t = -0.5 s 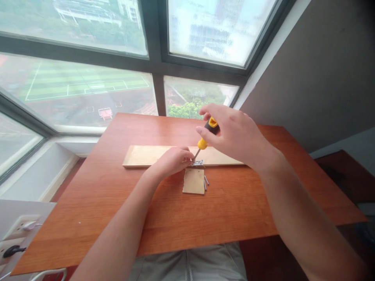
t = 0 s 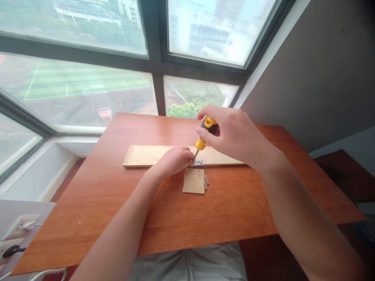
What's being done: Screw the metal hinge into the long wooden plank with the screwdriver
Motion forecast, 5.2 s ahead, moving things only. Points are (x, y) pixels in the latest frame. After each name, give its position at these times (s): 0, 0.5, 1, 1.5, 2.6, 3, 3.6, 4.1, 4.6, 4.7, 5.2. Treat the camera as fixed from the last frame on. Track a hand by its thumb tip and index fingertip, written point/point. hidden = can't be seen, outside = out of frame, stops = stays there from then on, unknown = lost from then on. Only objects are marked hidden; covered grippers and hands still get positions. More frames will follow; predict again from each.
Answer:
yellow and black screwdriver: (202, 140) (202, 138) (217, 127) hidden (233, 136) (228, 139) (226, 140) (223, 140) (219, 142) stops
silver screw: (193, 162) (193, 160) (194, 159) (208, 177) stops
left hand: (192, 162)/(191, 167) (193, 161)/(192, 164) (198, 161)/(197, 164) (206, 175)/(209, 179) (195, 166)/(199, 162) (196, 164)/(199, 162) (199, 161)/(202, 163) stops
right hand: (204, 129)/(200, 123) (210, 129)/(200, 118) (230, 114)/(224, 97) unknown

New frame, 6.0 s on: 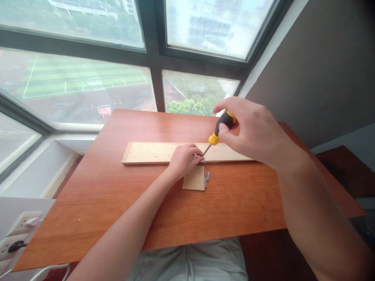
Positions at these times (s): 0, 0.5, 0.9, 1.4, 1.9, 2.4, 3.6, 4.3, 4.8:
yellow and black screwdriver: (216, 137) (215, 136) (216, 134) (237, 137) (245, 142) (248, 147) (240, 170) (237, 171) (237, 171)
metal hinge: (199, 162) (200, 162) (200, 162) hidden hidden hidden (204, 174) (203, 175) (184, 157)
silver screw: (202, 157) (203, 156) (203, 155) (210, 163) (210, 163) (212, 168) (210, 180) stops
left hand: (203, 158)/(202, 159) (204, 158)/(203, 159) (205, 157)/(203, 159) (209, 166)/(209, 167) (206, 168)/(207, 170) (211, 172)/(211, 175) (203, 171)/(200, 173) (202, 170)/(200, 174) (185, 151)/(186, 155)
right hand: (223, 126)/(215, 118) (220, 129)/(212, 114) (226, 126)/(214, 111) (247, 124)/(247, 110) (259, 127)/(260, 119) (264, 133)/(264, 128) (257, 159)/(254, 161) (254, 160)/(252, 161) (254, 160)/(252, 161)

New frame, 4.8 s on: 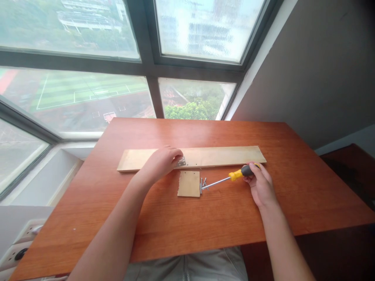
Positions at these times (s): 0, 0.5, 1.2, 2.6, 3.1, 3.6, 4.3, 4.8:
yellow and black screwdriver: (234, 176) (235, 175) (234, 173) (227, 179) (223, 180) (221, 175) (217, 172) (219, 170)
long wooden plank: (192, 158) (192, 158) (192, 158) (192, 158) (194, 157) (184, 154) (150, 139) (149, 140)
metal hinge: (180, 162) (178, 163) (178, 160) (199, 185) (196, 184) stops
small square wooden board: (189, 184) (189, 184) (189, 184) (189, 184) (189, 184) (189, 184) (189, 184) (198, 181)
left hand: (180, 157)/(182, 161) (176, 158)/(180, 159) (180, 161)/(178, 148) (194, 190)/(200, 182) (176, 167)/(183, 157) (166, 164)/(174, 154) (137, 147)/(142, 140) (201, 190)/(207, 175)
right hand: (251, 164)/(250, 165) (251, 164)/(250, 165) (243, 179)/(234, 169) (227, 182)/(225, 175) (223, 183)/(223, 176) (220, 178)/(219, 172) (217, 176)/(216, 167) (219, 172)/(217, 165)

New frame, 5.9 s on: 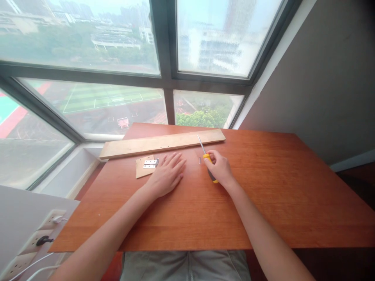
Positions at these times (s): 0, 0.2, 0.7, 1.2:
yellow and black screwdriver: (207, 158) (218, 160) (211, 163) (196, 162)
left hand: (182, 173)/(186, 162) (206, 174)/(210, 163) (184, 169)/(185, 157) (177, 166)/(177, 155)
right hand: (206, 159)/(206, 155) (216, 161)/(216, 157) (210, 164)/(209, 160) (192, 161)/(194, 158)

